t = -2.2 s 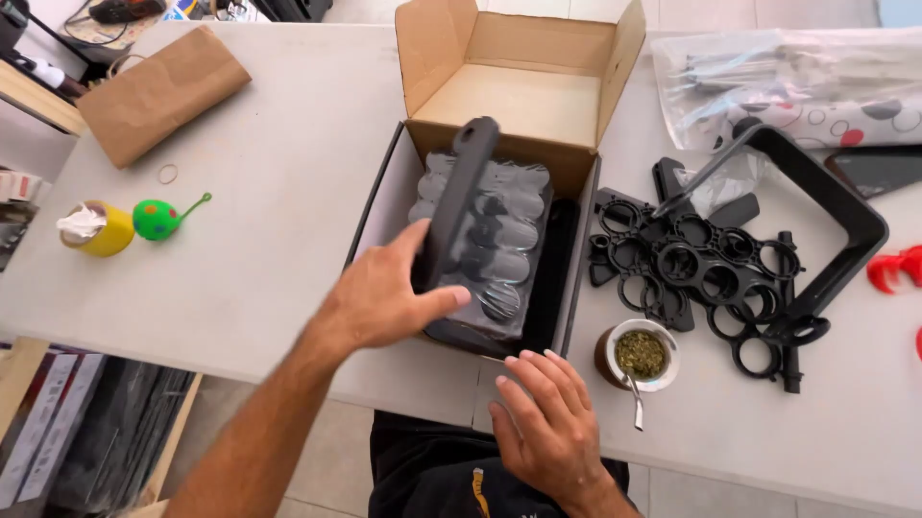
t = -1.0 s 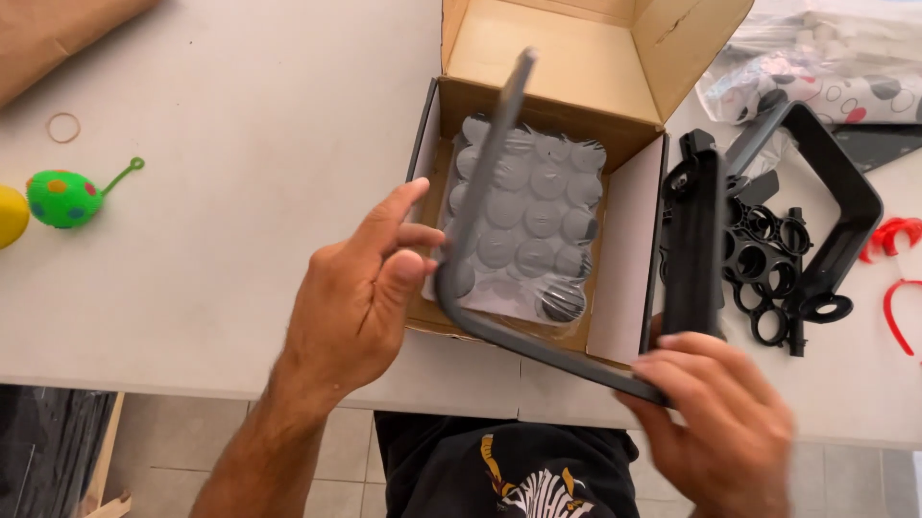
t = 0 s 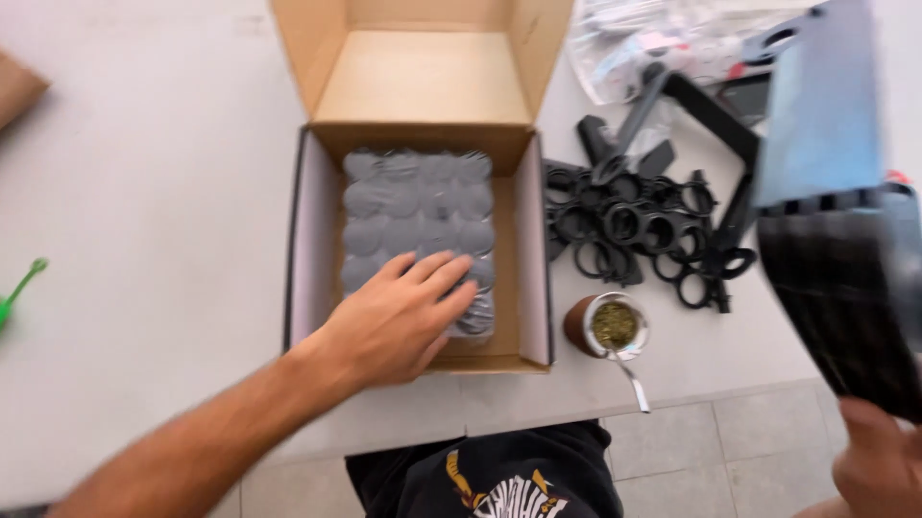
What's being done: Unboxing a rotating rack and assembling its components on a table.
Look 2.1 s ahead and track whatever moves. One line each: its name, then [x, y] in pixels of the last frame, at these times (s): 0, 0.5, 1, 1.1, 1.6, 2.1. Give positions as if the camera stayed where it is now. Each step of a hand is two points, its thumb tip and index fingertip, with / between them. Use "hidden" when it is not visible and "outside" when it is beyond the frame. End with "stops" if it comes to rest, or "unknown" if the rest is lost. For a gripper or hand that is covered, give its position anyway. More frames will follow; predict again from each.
black U-shaped plastic rack frame: [857, 353] [678, 239] [669, 280] stops
shrink-wrapped pack of spice jars: [418, 237] [418, 237] [418, 237] [418, 237] [417, 249] [442, 270]
left hand: [441, 337]/[466, 289] [419, 386]/[394, 376] [364, 303]/[336, 249] [369, 282]/[331, 226] [376, 155]/[345, 177] [405, 184]/[410, 199]
right hand: [838, 399]/[866, 400] [697, 260]/[717, 266] [717, 281]/[742, 257] [724, 272]/[749, 254] [420, 193]/[478, 178] [436, 203]/[462, 179]

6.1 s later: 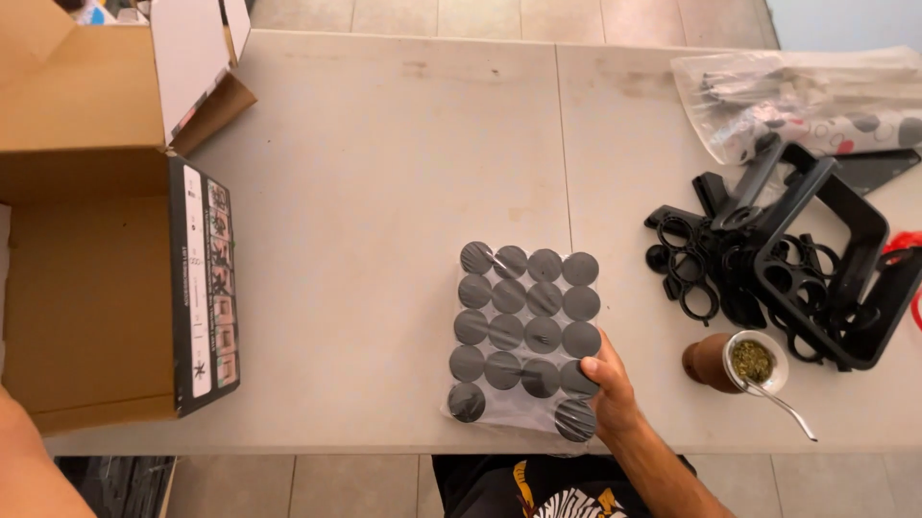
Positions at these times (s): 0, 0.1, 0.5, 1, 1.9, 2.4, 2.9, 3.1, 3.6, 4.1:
open cardboard box: hidden [108, 277] [121, 310] [104, 369] outside [30, 326] [271, 351] [348, 331] [320, 307] [272, 256]
right hand: [585, 358]/[561, 322] [591, 358]/[567, 323] [578, 349]/[564, 326] [580, 351]/[569, 318] [579, 381]/[576, 338] [578, 385]/[577, 348] [575, 385]/[576, 349] [575, 385]/[577, 350] [570, 378]/[570, 342] [568, 373]/[560, 349]

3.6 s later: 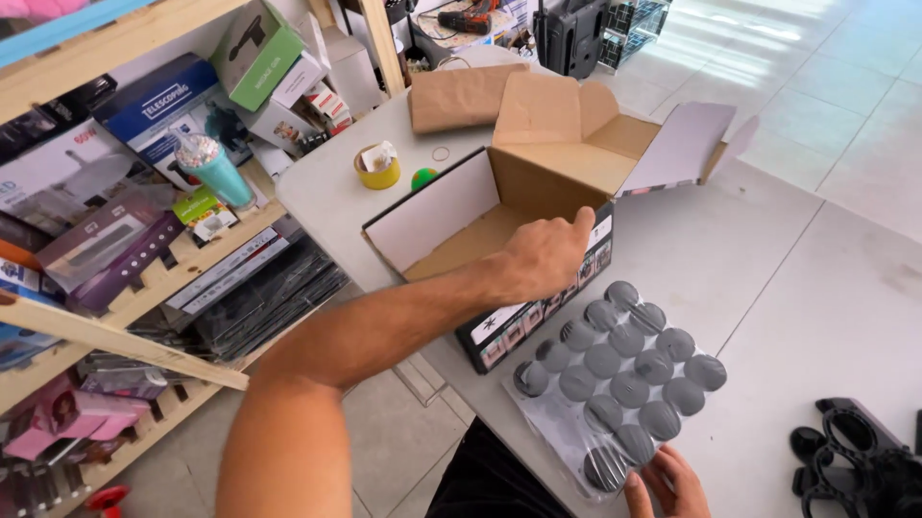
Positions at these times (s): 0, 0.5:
open cardboard box: [490, 245] [480, 211]
left hand: [558, 250]/[576, 237] [560, 227]/[572, 197]

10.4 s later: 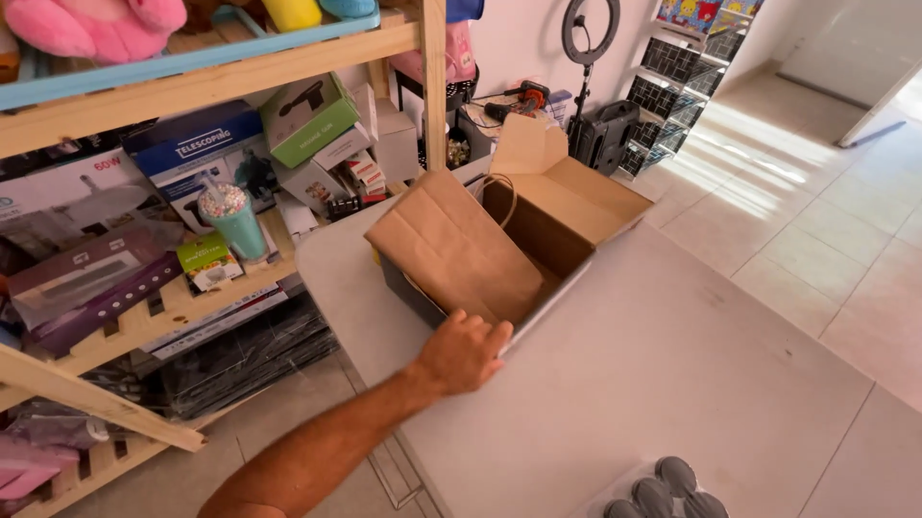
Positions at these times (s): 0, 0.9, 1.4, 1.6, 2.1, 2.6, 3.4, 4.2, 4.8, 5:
shrink-wrapped pack of spice jars: [660, 496] [660, 496] outside outside outside [702, 420] [709, 312] [715, 333] stops
open cardboard box: [487, 259] [465, 222] [484, 228] [484, 228] [484, 228] [484, 228] [484, 228] hidden hidden hidden
left hand: [500, 365]/[508, 329] [470, 305]/[482, 266] outside/[574, 487] outside/[592, 508] outside outside/[732, 501] [705, 380]/[729, 351] outside outside outside

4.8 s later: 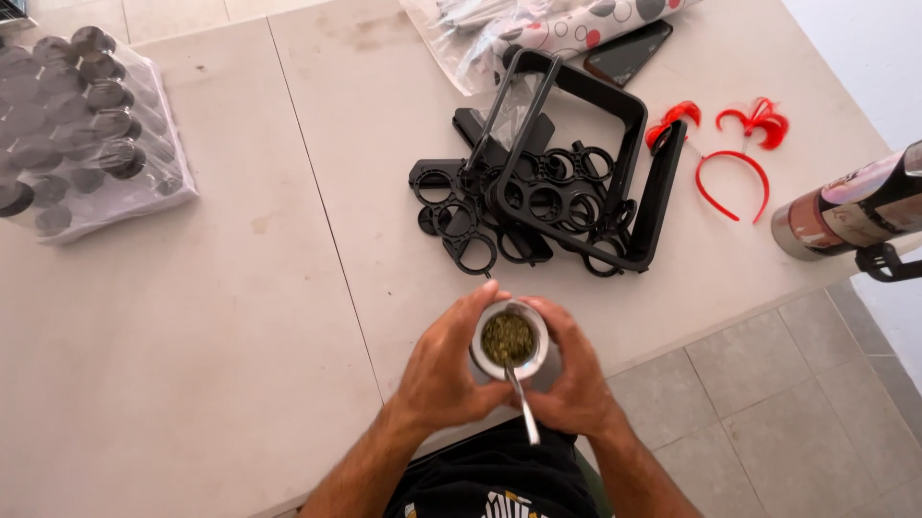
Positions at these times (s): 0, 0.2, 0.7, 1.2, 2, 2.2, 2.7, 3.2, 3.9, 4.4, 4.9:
black U-shaped plastic rack frame: [565, 239] [565, 239] [565, 239] [565, 239] [565, 239] [565, 239] [559, 234] [710, 222] [857, 317] [576, 74] [526, 52]
black U-shaped plastic rack frame: [588, 85] [588, 85] [588, 85] [588, 85] [588, 85] [588, 85] [588, 85] [588, 85] [536, 72] [348, 74] [350, 135]
mate cup with metal straw: [509, 341] [496, 387] [469, 436] [422, 424] [390, 398] stops
left hand: [528, 375]/[493, 286] [518, 453]/[458, 337] [372, 399]/[357, 360] [365, 396]/[354, 363] [355, 391]/[367, 365] [357, 388]/[367, 364] [350, 387]/[358, 360] [376, 262]/[387, 241] [424, 104]/[439, 80] [179, 167]/[203, 177] [115, 320]/[189, 266]
right hand: [503, 389]/[524, 309] [490, 452]/[500, 339] [477, 397]/[466, 372] [427, 395]/[417, 360] [375, 436]/[383, 361] [377, 445]/[383, 360] [554, 251]/[568, 220] [690, 247]/[727, 232] [783, 299]/[790, 271] [469, 121]/[511, 49] [446, 38]/outside

